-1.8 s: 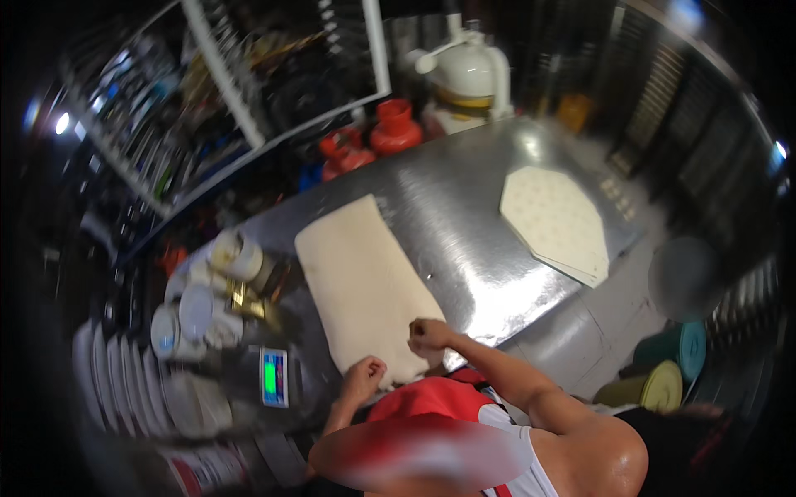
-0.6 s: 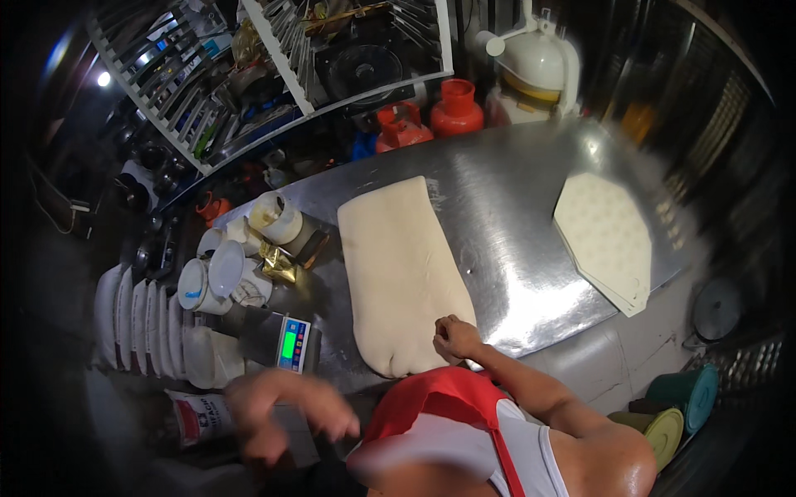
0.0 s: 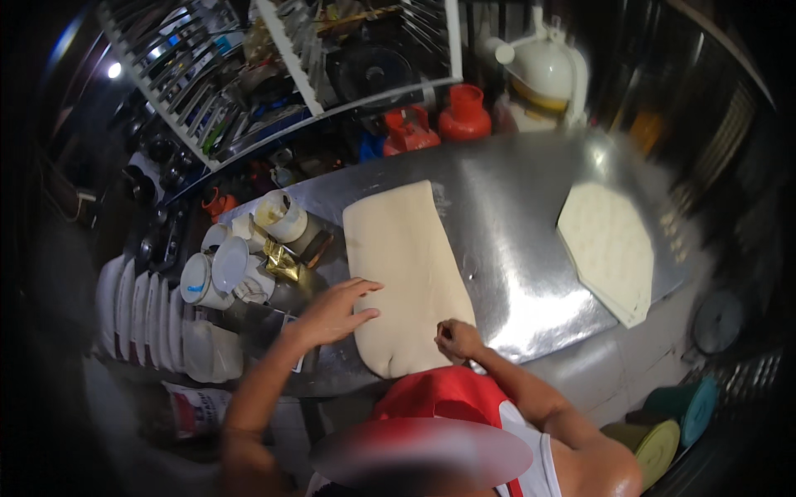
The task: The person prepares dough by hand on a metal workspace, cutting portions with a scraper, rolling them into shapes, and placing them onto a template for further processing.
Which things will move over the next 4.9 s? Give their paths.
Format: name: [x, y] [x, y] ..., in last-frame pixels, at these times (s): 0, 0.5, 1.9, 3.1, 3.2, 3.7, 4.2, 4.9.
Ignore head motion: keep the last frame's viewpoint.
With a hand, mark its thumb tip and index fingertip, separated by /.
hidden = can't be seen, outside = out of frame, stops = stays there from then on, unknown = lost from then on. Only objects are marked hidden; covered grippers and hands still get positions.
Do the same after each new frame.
left hand: [378, 316]/[379, 289] [414, 344]/[397, 316] [384, 335]/[371, 327] [383, 237]/[369, 215] [385, 234]/[369, 209] [380, 236]/[374, 215] [395, 287]/[385, 264] [394, 329]/[387, 299]
right hand: [436, 339]/[442, 337] [442, 341]/[449, 337] [451, 324]/[461, 311] [388, 234]/[402, 204] [387, 228]/[400, 196] [383, 244]/[394, 216] [401, 292]/[409, 266] [404, 338]/[416, 303]

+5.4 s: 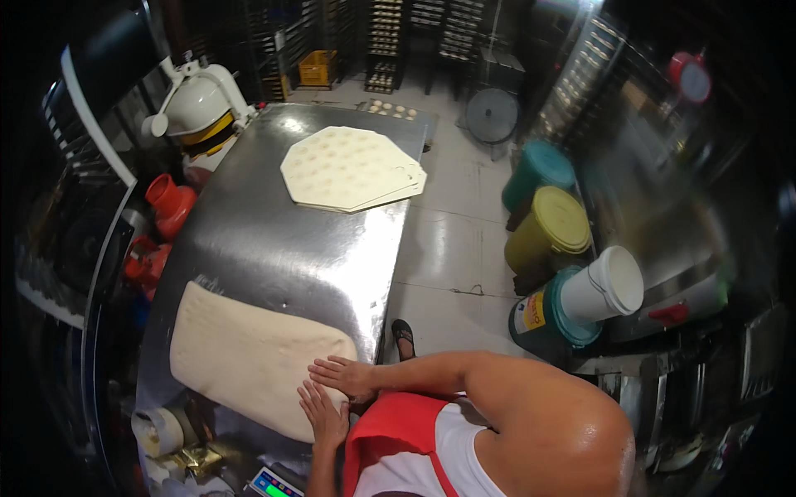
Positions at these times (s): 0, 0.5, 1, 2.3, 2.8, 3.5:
large rectangular dough slab: [257, 358] [260, 357] [260, 375] [260, 375] [266, 362] [262, 382]
stack of cream octagonal templates: [350, 168] [350, 168] [346, 169] [340, 209] stops
left hand: [347, 405]/[313, 383] [315, 348]/[300, 336] [295, 349]/[266, 351] [300, 330]/[269, 343] [357, 376]/[324, 378] [355, 402]/[348, 416]
right hand: [348, 403]/[312, 375] [338, 337]/[335, 336] [357, 145]/[360, 138] [342, 297]/[319, 273] [367, 360]/[328, 356] [381, 368]/[346, 389]

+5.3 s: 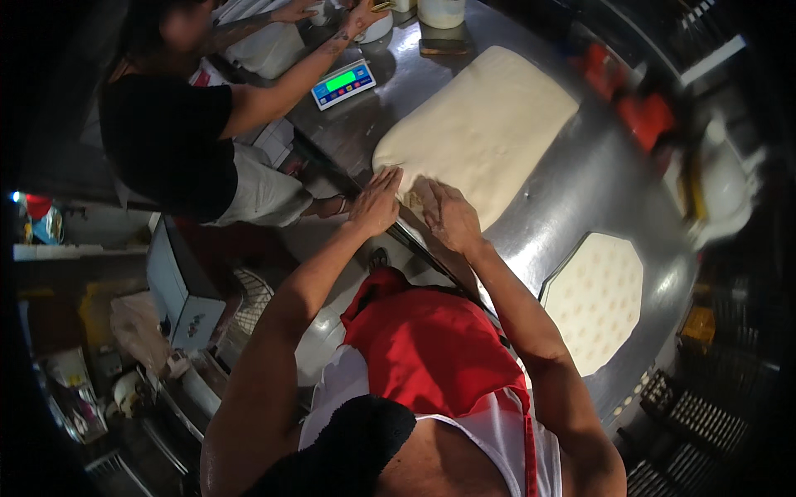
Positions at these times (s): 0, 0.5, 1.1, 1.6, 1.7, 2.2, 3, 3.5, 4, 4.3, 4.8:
left hand: [393, 199]/[400, 169] [400, 190]/[414, 158] [413, 186]/[410, 156] [384, 198]/[396, 165] [383, 197]/[399, 164] [429, 134]/[433, 131] [438, 136]/[438, 106] [446, 144]/[443, 110] [447, 142]/[444, 107] [451, 143]/[448, 107] [459, 153]/[453, 122]
right hand: [426, 224]/[433, 187] [411, 223]/[426, 173] [422, 239]/[417, 191] unknown

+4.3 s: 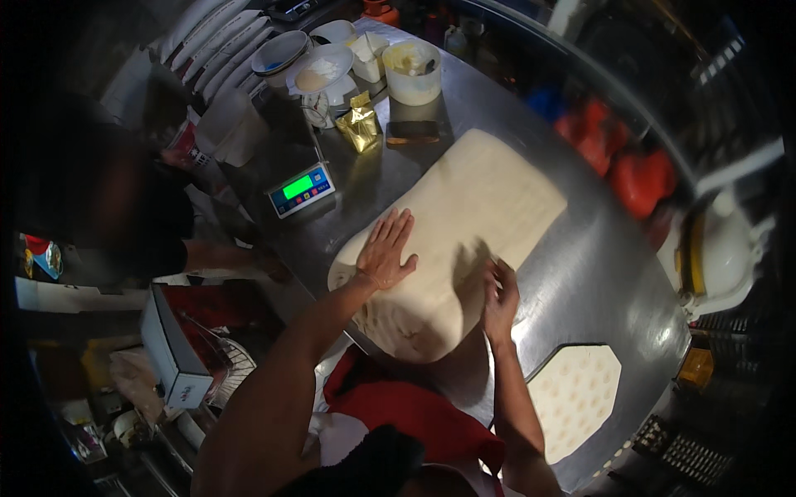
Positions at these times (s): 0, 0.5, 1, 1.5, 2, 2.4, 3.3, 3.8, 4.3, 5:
left hand: [413, 258]/[410, 217] [420, 272]/[416, 233] [424, 272]/[420, 234] [425, 265]/[418, 222] [329, 268]/[329, 251] [354, 266]/[345, 237] [356, 253]/[344, 228] [364, 279]/[355, 247] [361, 283]/[356, 250] [354, 273]/[350, 244]
right hand: [484, 274]/[492, 260] [388, 93]/[395, 89] [378, 59]/[396, 65] [472, 157]/[472, 148] [360, 296]/[359, 276] [448, 216]/[455, 201] [402, 349]/[402, 322] [390, 99]/[397, 88] [393, 72]/[406, 73] [468, 224]/[497, 208]

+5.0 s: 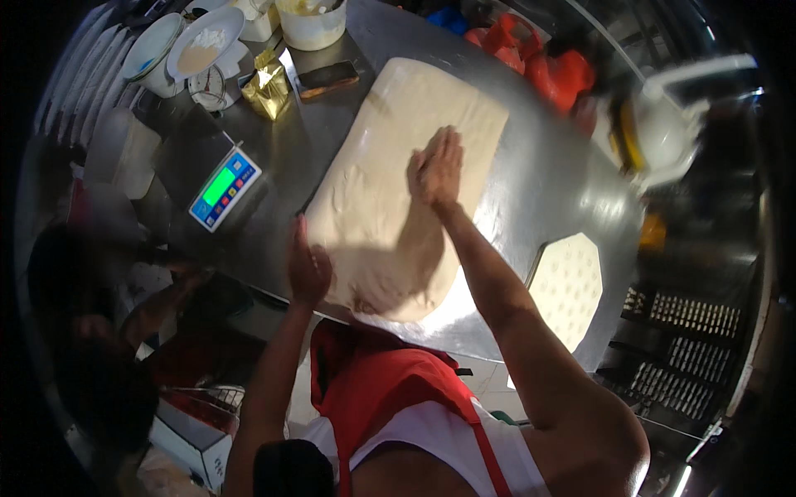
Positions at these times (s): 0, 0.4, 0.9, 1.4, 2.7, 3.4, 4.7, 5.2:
left hand: [321, 248]/[305, 218] [318, 228]/[291, 203] [335, 251]/[310, 219] [343, 257]/[318, 223] [316, 237]/[299, 209] [327, 257]/[310, 221] [316, 233]/[294, 205] [319, 247]/[303, 220]
right hand: [423, 155]/[449, 130] [396, 318]/[404, 275] [308, 65]/[313, 47] [326, 36]/[327, 20] [412, 310]/[411, 281] [377, 86]/[401, 60] [409, 303]/[412, 261] [352, 252]/[336, 206]

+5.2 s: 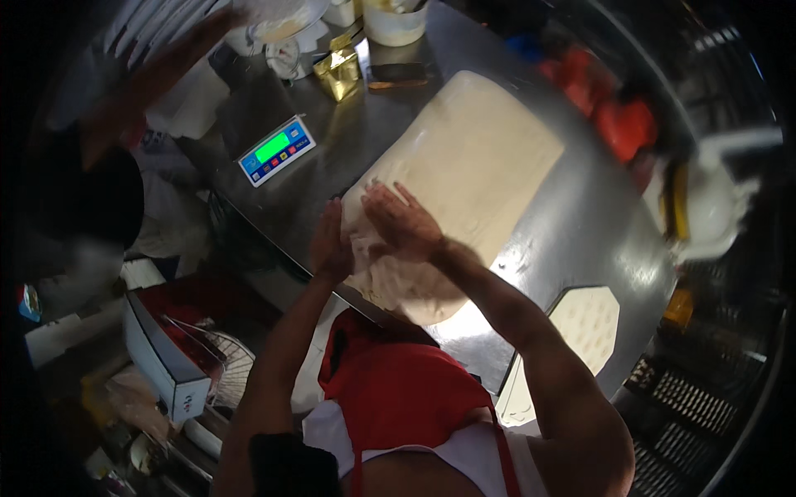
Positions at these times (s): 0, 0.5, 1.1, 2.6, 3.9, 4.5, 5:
left hand: [345, 231]/[336, 202] [358, 236]/[346, 201] [355, 219]/[340, 187] [366, 309]/[392, 271] [464, 310]/[483, 283] [397, 180]/[400, 172] [374, 91]/[375, 74]
right hand: [375, 244]/[370, 196] [484, 122]/[508, 98] [424, 275]/[455, 242] [441, 322]/[444, 313] [554, 341]/[569, 330] [507, 282]/[527, 261] [484, 277]/[512, 256]

